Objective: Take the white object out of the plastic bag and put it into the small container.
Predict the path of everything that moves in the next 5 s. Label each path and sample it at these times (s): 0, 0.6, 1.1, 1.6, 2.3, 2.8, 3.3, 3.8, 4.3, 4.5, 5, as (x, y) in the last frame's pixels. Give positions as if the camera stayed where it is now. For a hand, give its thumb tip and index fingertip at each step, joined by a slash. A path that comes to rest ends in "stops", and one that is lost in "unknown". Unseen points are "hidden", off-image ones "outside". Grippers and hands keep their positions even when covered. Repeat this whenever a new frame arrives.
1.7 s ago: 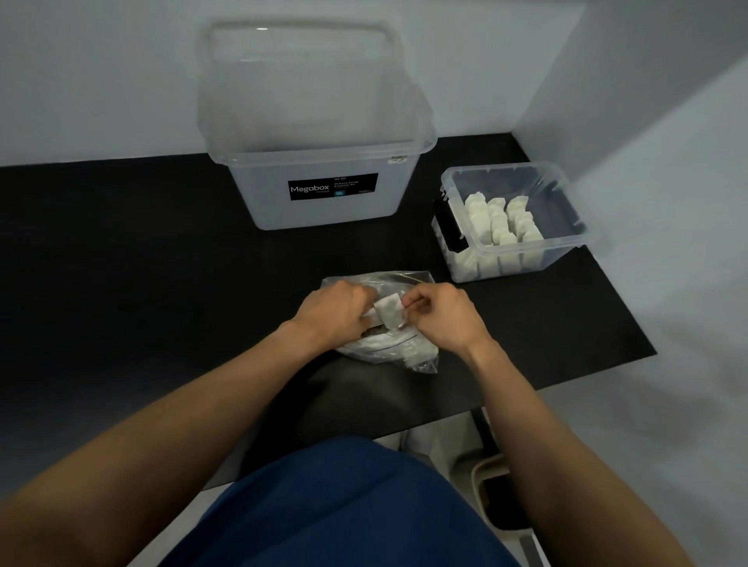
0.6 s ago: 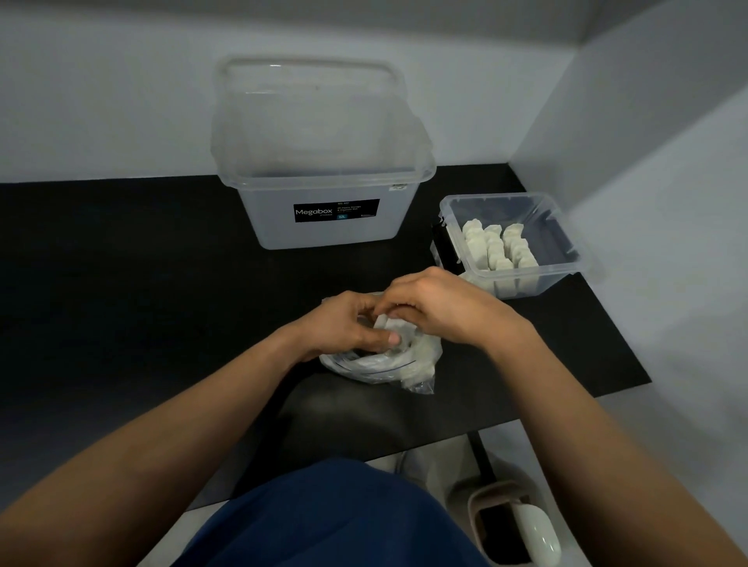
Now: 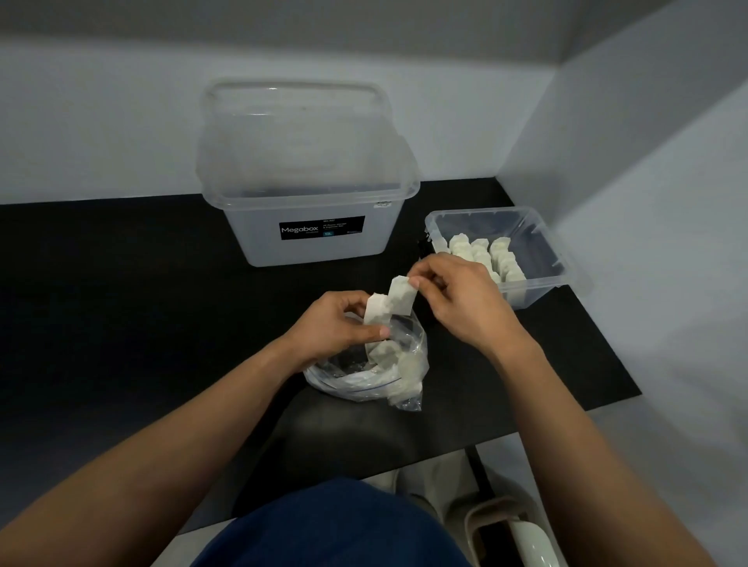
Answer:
clear plastic bag: (374, 365) (374, 365) (374, 365) (374, 365) (374, 365) (368, 364) (368, 368) (374, 364) (373, 351) (380, 347) (391, 351)
white tea bag: (402, 296) (487, 254) (473, 248) hidden hidden hidden hidden hidden hidden hidden hidden
white tea bag: (378, 312) (432, 268) (449, 254) (492, 237) (473, 276) hidden hidden hidden hidden hidden hidden
white tea bag: hidden hidden hidden hidden hidden hidden hidden hidden (397, 336) (405, 338) (434, 297)
left hand: (391, 331)/(386, 318) (435, 287)/(434, 271) (453, 270)/(448, 262) (481, 286)/(463, 255) (477, 293)/(456, 258) (360, 332)/(361, 315) (360, 385)/(351, 365) (368, 365)/(357, 353) (354, 338)/(365, 335) (369, 344)/(369, 330) (369, 335)/(370, 337)
right hand: (414, 279)/(410, 280) (495, 239)/(490, 245) (480, 236)/(472, 234) (499, 228)/(488, 224) (478, 273)/(477, 266) (397, 338)/(386, 337) (403, 365)/(407, 349) (389, 353)/(394, 355) (425, 341)/(420, 345) (427, 338)/(421, 340) (454, 289)/(444, 285)

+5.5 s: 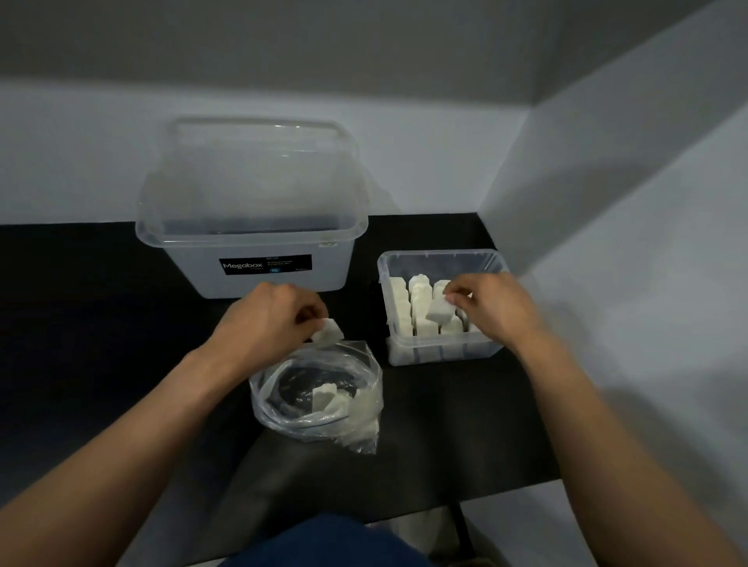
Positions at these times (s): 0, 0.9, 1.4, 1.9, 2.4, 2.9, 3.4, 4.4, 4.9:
clear plastic bag: (320, 395) (320, 395) (320, 395) (320, 395) (320, 395) (325, 402) (332, 405) stops
white tea bag: (327, 333) (439, 298) (451, 282) (444, 291) stops
left hand: (322, 321)/(326, 312) (448, 283)/(448, 278) (427, 342)/(425, 326) (426, 334)/(425, 323) (356, 339)/(355, 319) (306, 403)/(299, 411) (319, 404)/(318, 396) (306, 378)/(309, 374) (303, 371)/(310, 372)
right hand: (451, 292)/(447, 291) (451, 292)/(441, 280) (459, 274)/(459, 273) (455, 278)/(466, 274) (453, 286)/(456, 276) (328, 396)/(341, 400) (340, 425)/(347, 400) (340, 400)/(335, 374) (343, 384)/(339, 382)

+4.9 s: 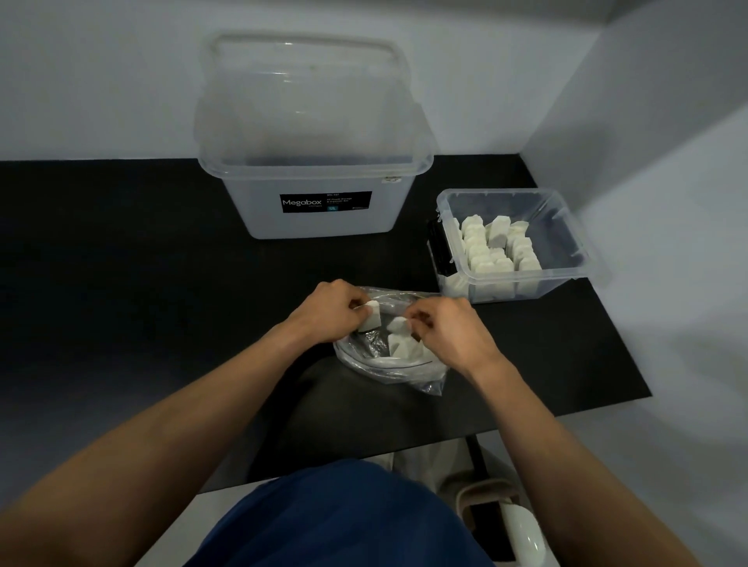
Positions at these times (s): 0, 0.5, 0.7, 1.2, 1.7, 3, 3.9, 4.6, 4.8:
white tea bag: (400, 326) (536, 207) (512, 227) (508, 231) hidden hidden hidden hidden hidden
white tea bag: (369, 316) (383, 306) (399, 285) (471, 238) (517, 238) (500, 237) stops
white tea bag: hidden hidden hidden hidden hidden hidden (406, 344) (408, 296) (421, 290)
white tea bag: hidden hidden hidden hidden hidden hidden (396, 329) (395, 264) (407, 267)
left hand: (368, 307)/(373, 309) (383, 297)/(384, 297) (399, 277)/(402, 269) (472, 223)/(473, 216) (520, 225)/(517, 225) (388, 337)/(390, 344) (385, 324)/(389, 326) (398, 293)/(399, 281) (410, 297)/(411, 284)
right hand: (409, 320)/(403, 318) (554, 198)/(548, 196) (527, 212)/(517, 215) (539, 199)/(539, 195) (572, 216)/(572, 203) (408, 336)/(402, 335) (417, 339)/(412, 330) (417, 291)/(412, 283) (426, 281)/(421, 273)

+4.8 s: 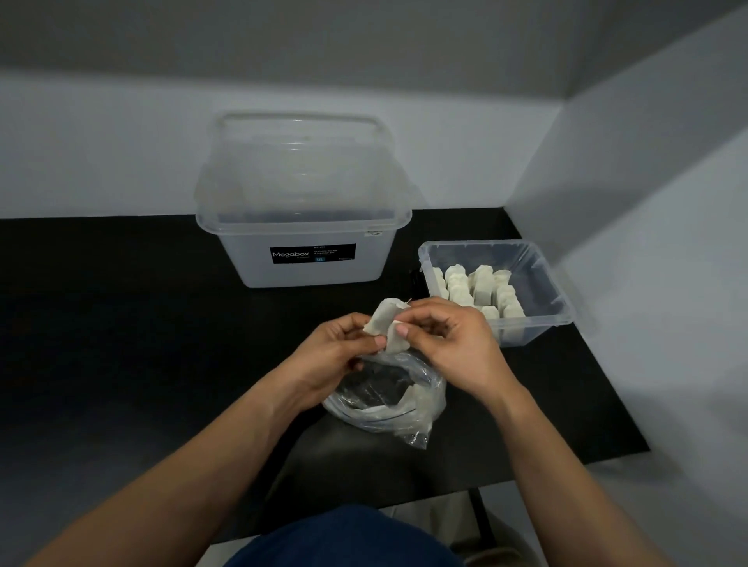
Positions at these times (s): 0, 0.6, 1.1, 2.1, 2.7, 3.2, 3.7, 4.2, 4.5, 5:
white tea bag: (397, 338) (399, 348) (438, 354) (515, 294) (484, 293) (498, 289) hidden hidden hidden hidden
white tea bag: (385, 316) (383, 337) (370, 318) (474, 323) (465, 321) (472, 309) (508, 297) (496, 301) (487, 306) (486, 301)
left hand: (387, 344)/(389, 331) (385, 324)/(391, 320) (364, 308)/(369, 305) (472, 306)/(474, 306) (462, 302)/(460, 301) (468, 295)/(469, 295) (499, 289)/(488, 283) (474, 318)/(440, 279) (476, 318)/(442, 278) (405, 338)/(405, 323)
right hand: (401, 329)/(397, 321) (399, 341)/(393, 335) (444, 351)/(435, 343) (520, 291)/(513, 280) (494, 282)/(492, 283) (510, 270)/(514, 268) (509, 285)/(500, 283) (499, 291)/(496, 292) (499, 293)/(496, 293) (486, 318)/(478, 311)

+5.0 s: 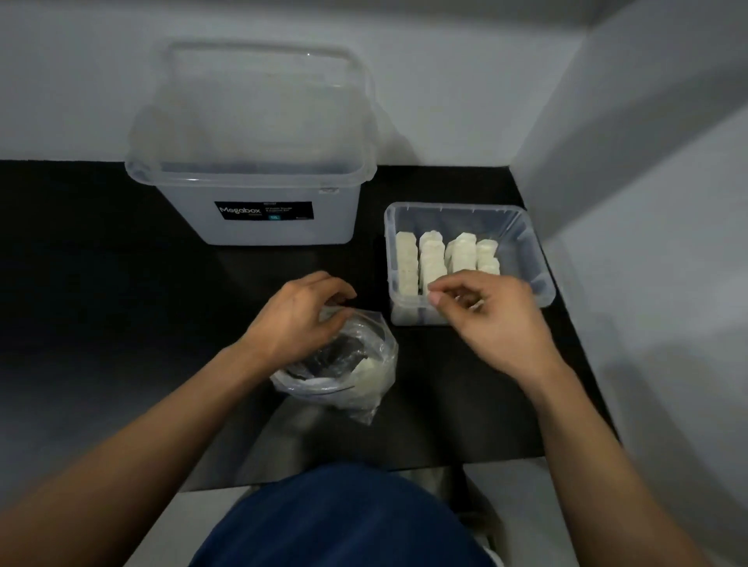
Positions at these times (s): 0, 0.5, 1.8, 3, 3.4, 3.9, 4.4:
white tea bag: hidden hidden hidden (337, 358) (330, 354) (345, 348) (331, 343)
left hand: (350, 310)/(354, 293) (332, 393)/(329, 360) (320, 369)/(327, 358) (318, 378)/(329, 344) (309, 368)/(323, 339) (317, 364)/(336, 325) (324, 355)/(337, 342)
right hand: (433, 295)/(426, 285) (364, 381)/(378, 369) (378, 379)/(383, 370) (348, 392)/(364, 364) (316, 365)/(321, 335) (355, 354)/(351, 353) (343, 343)/(345, 330)

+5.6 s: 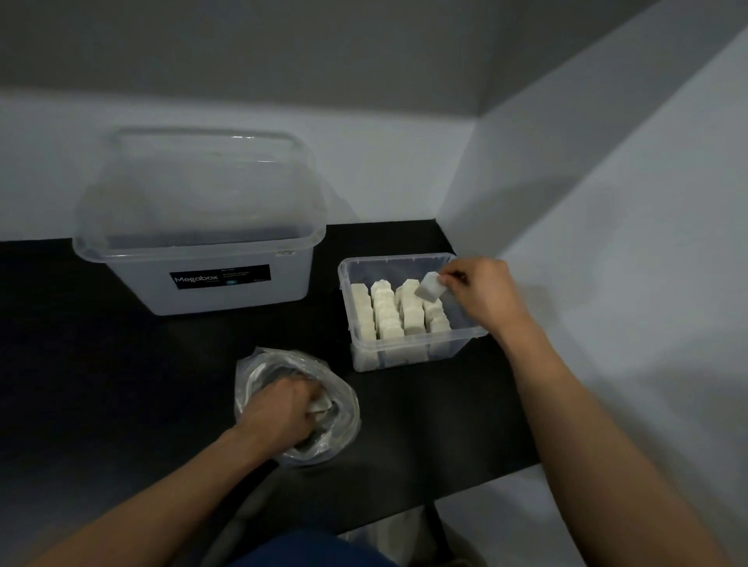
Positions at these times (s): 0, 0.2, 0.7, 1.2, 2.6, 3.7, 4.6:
white tea bag: (430, 288) (416, 319) (415, 322) (404, 326) hidden hidden hidden
white tea bag: (319, 406) (321, 399) (320, 400) (293, 391) (374, 311) (417, 325) hidden
left hand: (320, 410)/(321, 401) (314, 405)/(318, 400) (306, 399)/(316, 401) (284, 385)/(296, 379) (330, 355)/(330, 329) (375, 344)/(375, 338) (277, 429)/(283, 401)
right hand: (444, 276)/(440, 276) (421, 316)/(417, 317) (416, 313)/(421, 312) (338, 366)/(331, 355) (390, 300)/(384, 293) (425, 322)/(424, 320) (315, 418)/(317, 421)

